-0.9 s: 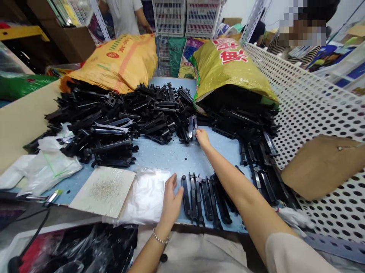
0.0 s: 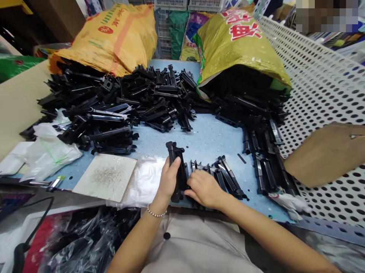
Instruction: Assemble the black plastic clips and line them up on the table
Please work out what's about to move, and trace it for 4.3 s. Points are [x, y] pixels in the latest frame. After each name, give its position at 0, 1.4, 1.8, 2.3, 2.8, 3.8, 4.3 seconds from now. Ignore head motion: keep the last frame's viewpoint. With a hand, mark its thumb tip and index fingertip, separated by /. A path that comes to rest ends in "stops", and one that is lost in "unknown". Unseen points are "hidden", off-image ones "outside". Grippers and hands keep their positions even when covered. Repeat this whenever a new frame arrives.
black plastic clip: [178, 171] [194, 179] [194, 179] [194, 179] [194, 179] [180, 178] [172, 169]
black plastic clip: hidden [183, 168] [171, 175] [177, 175] [177, 172] [150, 144] [142, 141]
black plastic clip: [229, 178] [229, 178] [229, 178] [234, 165] [234, 171] stops
left hand: [179, 158]/[181, 157] [185, 158]/[183, 157] [174, 167]/[172, 166] [179, 164]/[177, 161] [185, 159]/[187, 164] [143, 156]/[146, 144] [154, 180]/[156, 183]
right hand: [186, 189]/[189, 186] [193, 150]/[192, 162] [200, 189]/[200, 188] [228, 174]/[227, 159] [212, 180]/[208, 163] [179, 173]/[175, 161] [184, 183]/[182, 164]

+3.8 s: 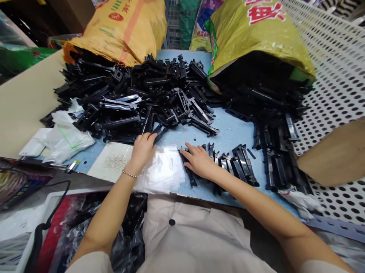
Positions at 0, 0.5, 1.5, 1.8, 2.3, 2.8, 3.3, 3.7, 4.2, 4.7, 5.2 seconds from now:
black plastic clip: [206, 159] [206, 159] [206, 159] [206, 159] [206, 159] [193, 159] [177, 160] [170, 160] [170, 180] [157, 174] hidden
black plastic clip: [188, 167] [180, 158] [170, 171] [157, 173] [116, 220] hidden hidden hidden hidden hidden hidden
black plastic clip: [159, 134] [151, 131] stops
clear plastic bag: hidden [163, 168] [157, 168] [155, 167] [128, 210] hidden hidden hidden hidden hidden hidden
left hand: [152, 145]/[155, 134] [163, 169]/[164, 171] [147, 173]/[149, 158] [155, 186]/[161, 166] [119, 225]/[126, 212] unknown
right hand: [187, 163]/[183, 152] [191, 173]/[190, 155] [180, 169]/[167, 181] [170, 171]/[165, 182] [189, 174]/[175, 169] [200, 156]/[194, 152] [179, 171]/[174, 172] [170, 171]/[165, 171] [173, 186]/[169, 193] [179, 195]/[172, 188] [220, 179]/[228, 177]

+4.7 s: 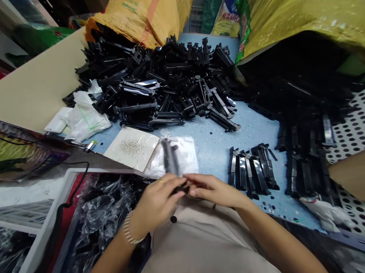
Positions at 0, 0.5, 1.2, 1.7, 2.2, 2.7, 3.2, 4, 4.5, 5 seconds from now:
black plastic clip: [242, 172] [239, 167] [197, 161] [188, 158] [191, 175] [170, 188] hidden hidden hidden hidden
black plastic clip: [257, 175] [257, 175] [257, 175] [257, 175] [257, 175] [257, 175] [252, 173] [196, 155] [200, 151] [197, 149]
clear plastic bag: hidden hidden [173, 162] [170, 159] [168, 159] [160, 174] hidden hidden hidden hidden
left hand: [175, 197]/[183, 183] [134, 222]/[126, 230] [176, 168]/[173, 172] [170, 169]/[162, 168] [164, 170]/[166, 151] [168, 205]/[177, 187] [135, 225]/[125, 231] [180, 165]/[177, 168] [174, 163]/[168, 164] [182, 167]/[176, 164]
right hand: [194, 187]/[187, 179] [235, 177]/[244, 176] [200, 171]/[192, 168] [188, 167]/[187, 170] [195, 181]/[189, 186] [202, 186]/[192, 179] [256, 188]/[259, 175] [193, 168]/[190, 167] [200, 162]/[197, 162] [197, 160]/[192, 160]

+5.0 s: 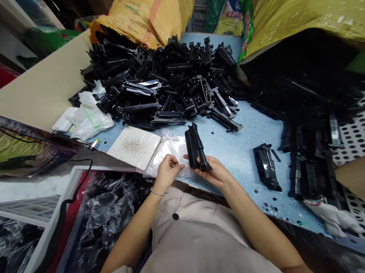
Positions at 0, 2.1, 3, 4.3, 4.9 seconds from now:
black plastic clip: [266, 167] [260, 169] [207, 160] hidden hidden
black plastic clip: [224, 120] [224, 120] [224, 120] [211, 147] [216, 163]
left hand: [183, 166]/[176, 163] [165, 189]/[159, 195] [169, 163]/[178, 157] [171, 188]/[172, 184] [223, 157]/[218, 155]
right hand: [197, 159]/[193, 159] [268, 157]/[250, 154] [208, 171]/[202, 175] [219, 162]/[213, 164] [231, 153]/[223, 164]

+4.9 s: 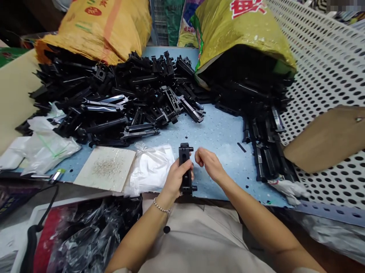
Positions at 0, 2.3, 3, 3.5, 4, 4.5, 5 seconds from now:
black plastic clip: [186, 168] [226, 177] stops
black plastic clip: hidden [183, 143] [186, 155] [202, 171] [217, 174] stops
black plastic clip: hidden hidden [188, 102] [187, 100] [196, 159] [185, 155] [197, 173]
left hand: [192, 161]/[190, 160] [192, 142]/[180, 134] [186, 145]/[188, 144] [199, 160]/[196, 147] [202, 153]/[201, 152] [188, 146]/[186, 145] [194, 163]/[189, 150]
right hand: [198, 156]/[196, 167] [198, 156]/[196, 155] [193, 177]/[197, 175] [189, 109]/[191, 108] [202, 137]/[202, 141] [193, 180]/[194, 178] [200, 109]/[200, 107]

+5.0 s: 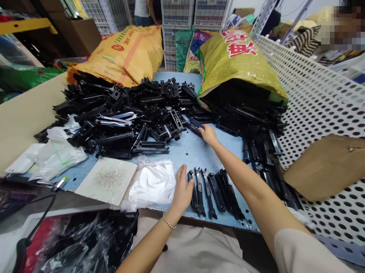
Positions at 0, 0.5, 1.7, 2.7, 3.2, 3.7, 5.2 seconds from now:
black plastic clip: [196, 191] [201, 197] [201, 197] hidden hidden hidden hidden
black plastic clip: [195, 127] [194, 180] [188, 192] hidden hidden hidden hidden
black plastic clip: hidden hidden [168, 176] [188, 195] stops
black plastic clip: hidden hidden hidden [178, 161] [177, 176] [179, 188] [168, 160]
left hand: [193, 180]/[188, 166] [201, 169]/[202, 173] [174, 168]/[169, 160] [178, 149]/[184, 153] [183, 165]/[180, 167] [181, 176]/[184, 184] [157, 185]/[157, 188]
right hand: [201, 128]/[201, 126] [206, 167]/[203, 162] [174, 160]/[178, 168] [188, 169]/[187, 165] [186, 185]/[188, 189] [216, 184]/[221, 170] [167, 170]/[168, 172]

